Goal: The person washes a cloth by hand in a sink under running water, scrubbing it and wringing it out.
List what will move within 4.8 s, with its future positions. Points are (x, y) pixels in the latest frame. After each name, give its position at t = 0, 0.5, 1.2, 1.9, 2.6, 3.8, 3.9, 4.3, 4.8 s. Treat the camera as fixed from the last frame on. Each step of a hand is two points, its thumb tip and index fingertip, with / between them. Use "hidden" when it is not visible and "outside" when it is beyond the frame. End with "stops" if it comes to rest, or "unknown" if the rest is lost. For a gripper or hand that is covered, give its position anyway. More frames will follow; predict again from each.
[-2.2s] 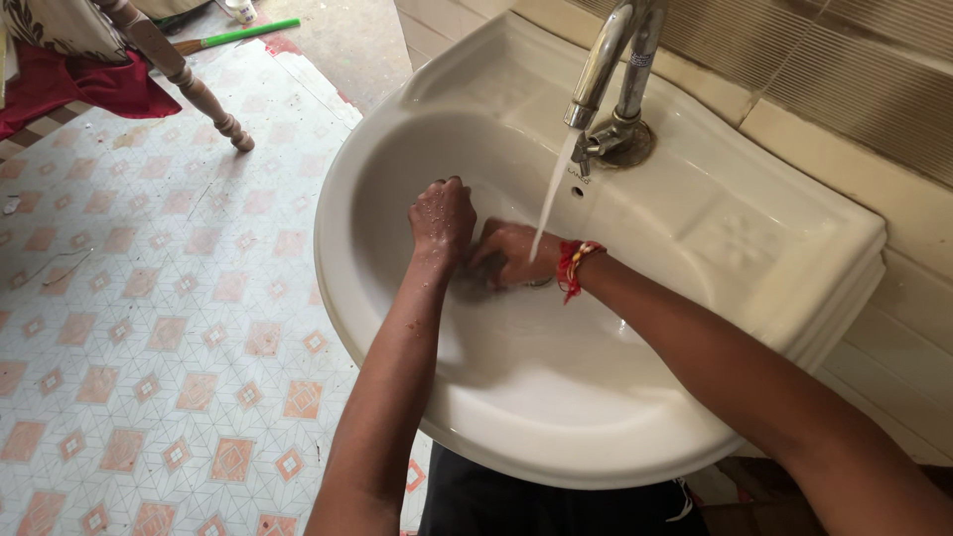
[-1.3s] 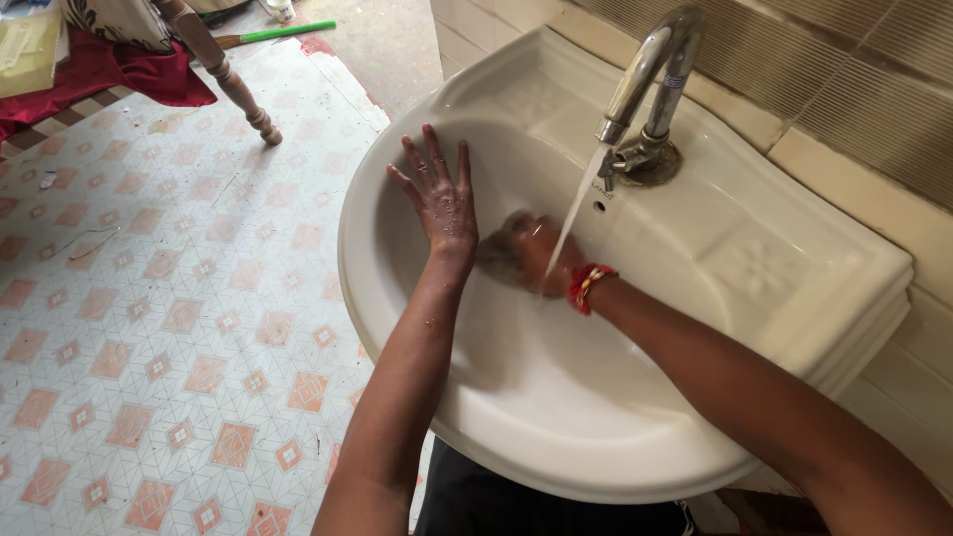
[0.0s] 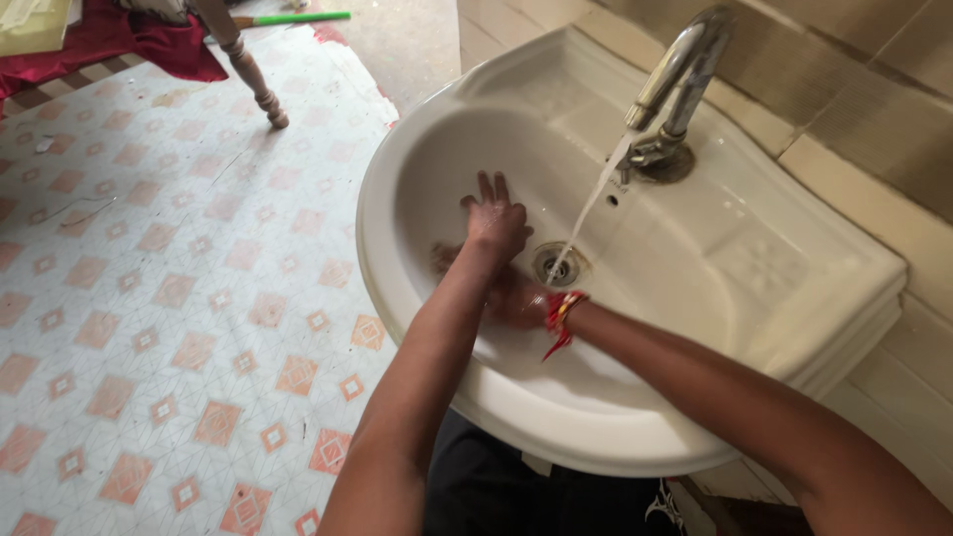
grey wet cloth: (447, 259) (433, 265) (529, 241) (479, 234) (478, 230) stops
left hand: (527, 233)/(514, 218) (520, 221)/(513, 225) (513, 205)/(515, 207) (628, 159)/(605, 138) (601, 170)/(618, 147) (595, 169)/(615, 138) (597, 167)/(612, 146) (602, 163)/(612, 144) (627, 186)/(614, 143)
right hand: (475, 309)/(467, 292) (469, 335)/(463, 313) (505, 247)/(507, 223) (484, 286)/(456, 242) stops

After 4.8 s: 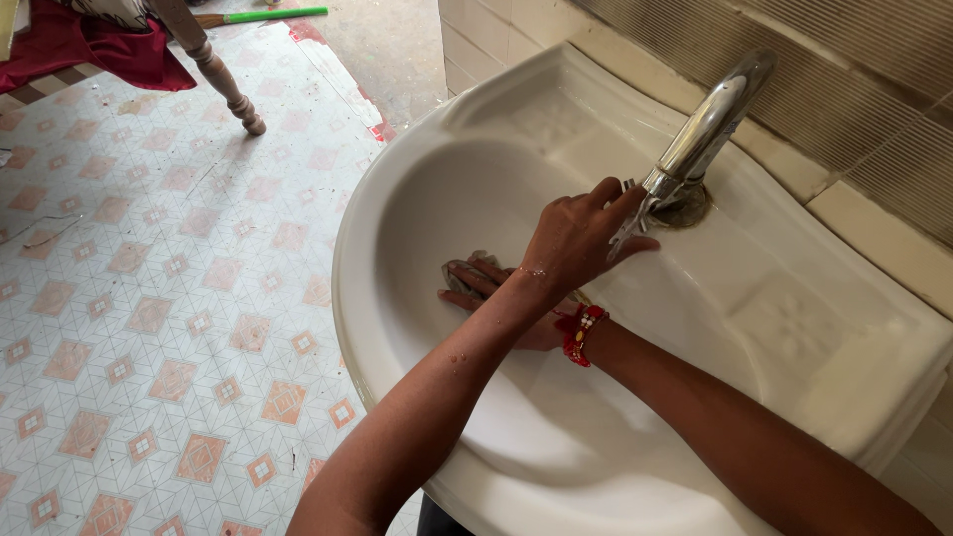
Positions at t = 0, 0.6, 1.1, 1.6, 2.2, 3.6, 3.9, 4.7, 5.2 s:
grey wet cloth: (471, 274) (468, 275) (470, 276) (536, 282) (541, 374) (549, 347) (558, 344) (579, 325) (557, 315)
left hand: (653, 245)/(638, 195) (658, 234)/(638, 193) (657, 238)/(638, 196) (577, 217)/(578, 164) (541, 215)/(538, 210) (538, 230)/(545, 229) (542, 240)/(549, 240) (548, 335)/(535, 319) (540, 295)/(539, 283)
right hand: (475, 345)/(448, 288) (474, 339)/(443, 290) (474, 343)/(443, 293) (502, 310)/(511, 249) (534, 429)/(520, 349) (546, 393)/(541, 314) (558, 376)/(546, 316) (582, 301)/(581, 295) (560, 310)/(568, 297)

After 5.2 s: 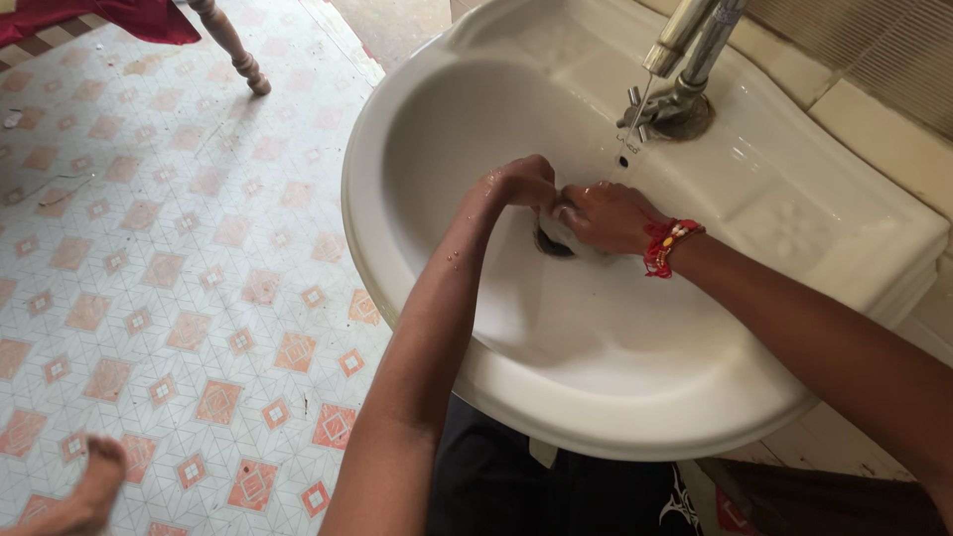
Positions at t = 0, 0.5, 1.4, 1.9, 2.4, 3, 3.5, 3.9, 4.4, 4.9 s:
grey wet cloth: (563, 229) (555, 236) (546, 237) (541, 237) (548, 238) (556, 241) (553, 244) (555, 223) (543, 231) (550, 230)
left hand: (546, 213)/(545, 203) (550, 204)/(536, 216) (544, 207)/(547, 185) (528, 203)/(534, 197) (546, 199)/(543, 207) (560, 205)/(560, 188) (557, 211)/(564, 199) (571, 188)/(566, 174) (548, 222)/(556, 215) (542, 211)/(538, 184)
right hand: (565, 218)/(573, 209) (561, 219)/(567, 185) (560, 240)/(567, 236) (558, 234)/(558, 215) (578, 228)/(581, 228) (581, 208)/(578, 195) (575, 218)/(564, 182) (585, 188)/(572, 174) (586, 227)/(572, 224) (588, 215)/(568, 219)

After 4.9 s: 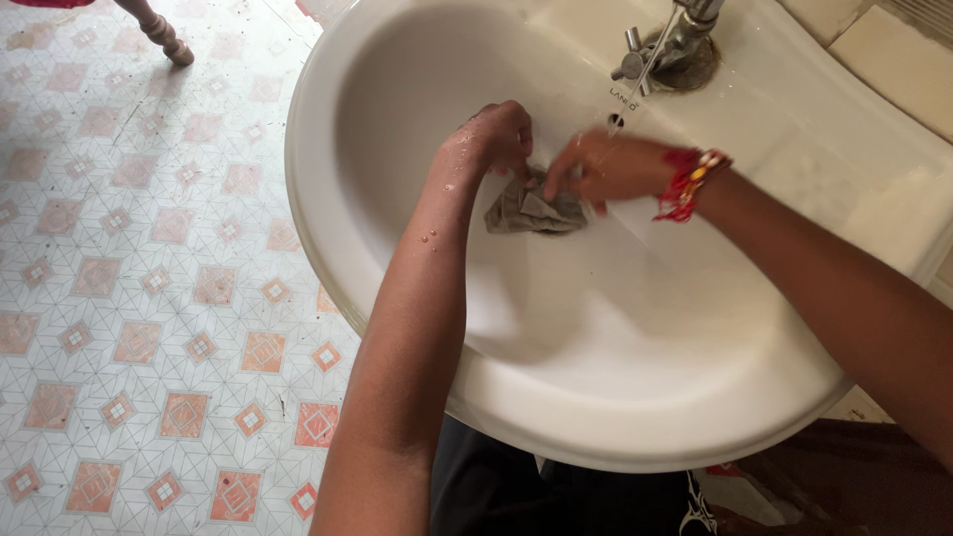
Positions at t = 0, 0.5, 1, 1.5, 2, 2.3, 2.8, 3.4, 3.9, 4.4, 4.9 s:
grey wet cloth: (533, 208) (547, 261) (608, 311) (559, 236) (585, 354) (586, 238) (597, 122) (599, 131) (606, 149) (610, 150) (604, 164)
left hand: (523, 187)/(516, 155) (538, 245)/(538, 237) (570, 293)/(579, 281) (509, 224)/(509, 215) (559, 259)/(565, 250) (523, 204)/(525, 197) (552, 187)/(547, 178) (558, 103)/(563, 119) (578, 132)/(563, 115) (595, 110)/(598, 102) (595, 123)/(593, 119)
right hand: (577, 190)/(554, 195) (584, 255)/(572, 258) (625, 295)/(617, 291) (553, 219)/(556, 219) (614, 361)/(608, 351) (651, 214)/(633, 197) (663, 77)/(647, 73) (641, 103)/(638, 90) (633, 111)/(634, 91) stops

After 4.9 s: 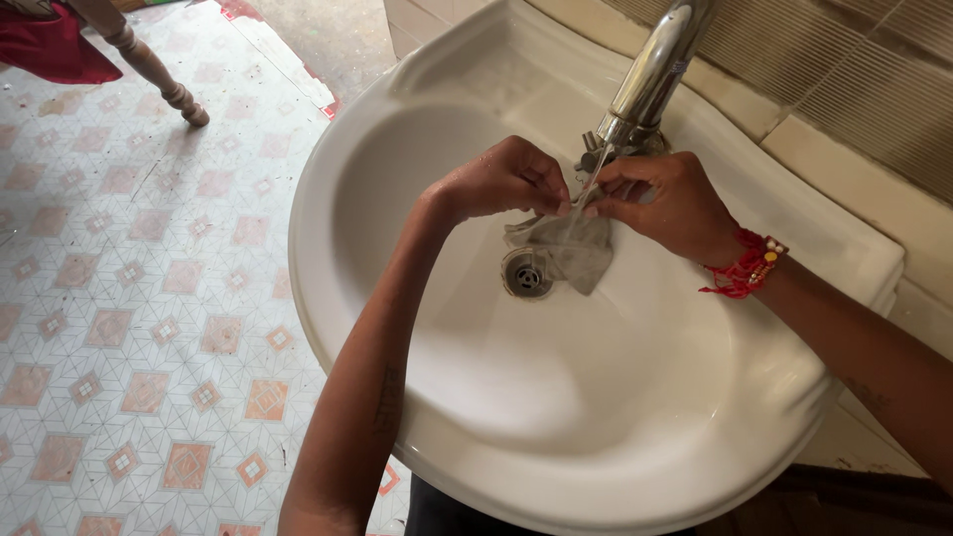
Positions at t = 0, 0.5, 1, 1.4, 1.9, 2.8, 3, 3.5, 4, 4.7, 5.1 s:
grey wet cloth: (569, 247) (557, 254) (558, 255) (557, 251) (559, 255) (558, 223) (576, 232) (590, 239) (547, 225) (572, 232) (573, 237)
left hand: (559, 212)/(558, 207) (571, 184)/(570, 191) (572, 197)/(571, 194) (552, 188)/(550, 187) (554, 192)/(562, 194) (553, 170)/(550, 167) (554, 175)/(563, 165) (552, 183)/(555, 181) (550, 168)/(549, 177) (541, 223)/(549, 195) (564, 253)/(565, 224)
right hand: (592, 208)/(593, 185) (577, 224)/(591, 230) (580, 226)/(578, 231) (587, 212)/(575, 219) (585, 217)/(587, 227) (614, 189)/(618, 202) (621, 181)/(621, 191) (626, 181)/(633, 198) (625, 169)/(621, 182) (610, 186)/(612, 192) (615, 206)/(615, 192)

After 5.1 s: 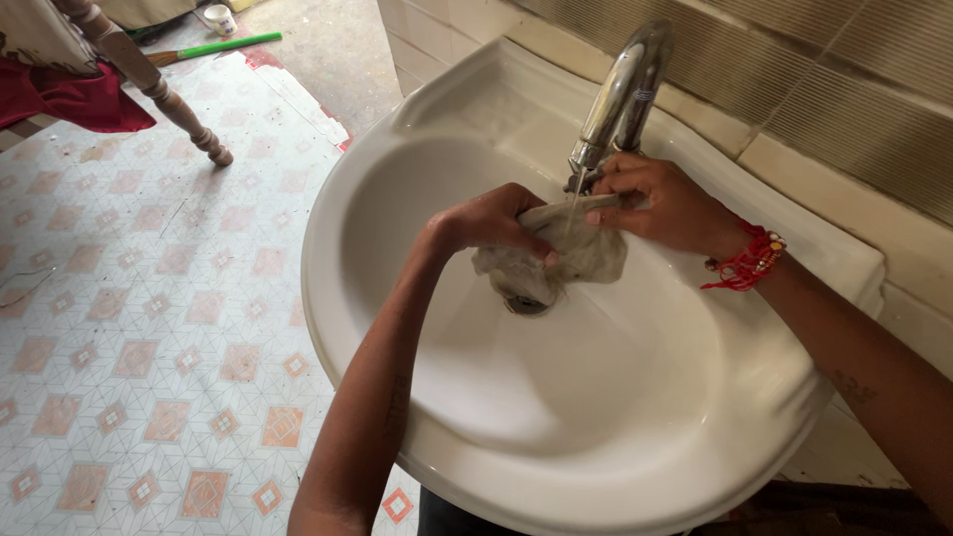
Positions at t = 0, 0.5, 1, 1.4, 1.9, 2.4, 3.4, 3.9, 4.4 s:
grey wet cloth: (555, 250) (573, 244) (567, 250) (566, 255) (560, 259) (535, 268) (536, 271) (536, 268) (517, 214)
left hand: (547, 265)/(550, 240) (559, 258)/(560, 226) (558, 250)/(563, 216) (551, 253)/(562, 203) (557, 232)/(554, 194) (549, 219)/(559, 202) (549, 222)/(556, 203) (546, 228)/(556, 217) (500, 183)/(504, 169)
right hand: (591, 219)/(592, 207) (596, 198)/(588, 195) (586, 244)/(588, 215) (587, 243)/(590, 213) (580, 228)/(578, 203) (563, 259)/(558, 253) (568, 244)/(565, 236) (570, 226)/(569, 219) (574, 221)/(575, 214)

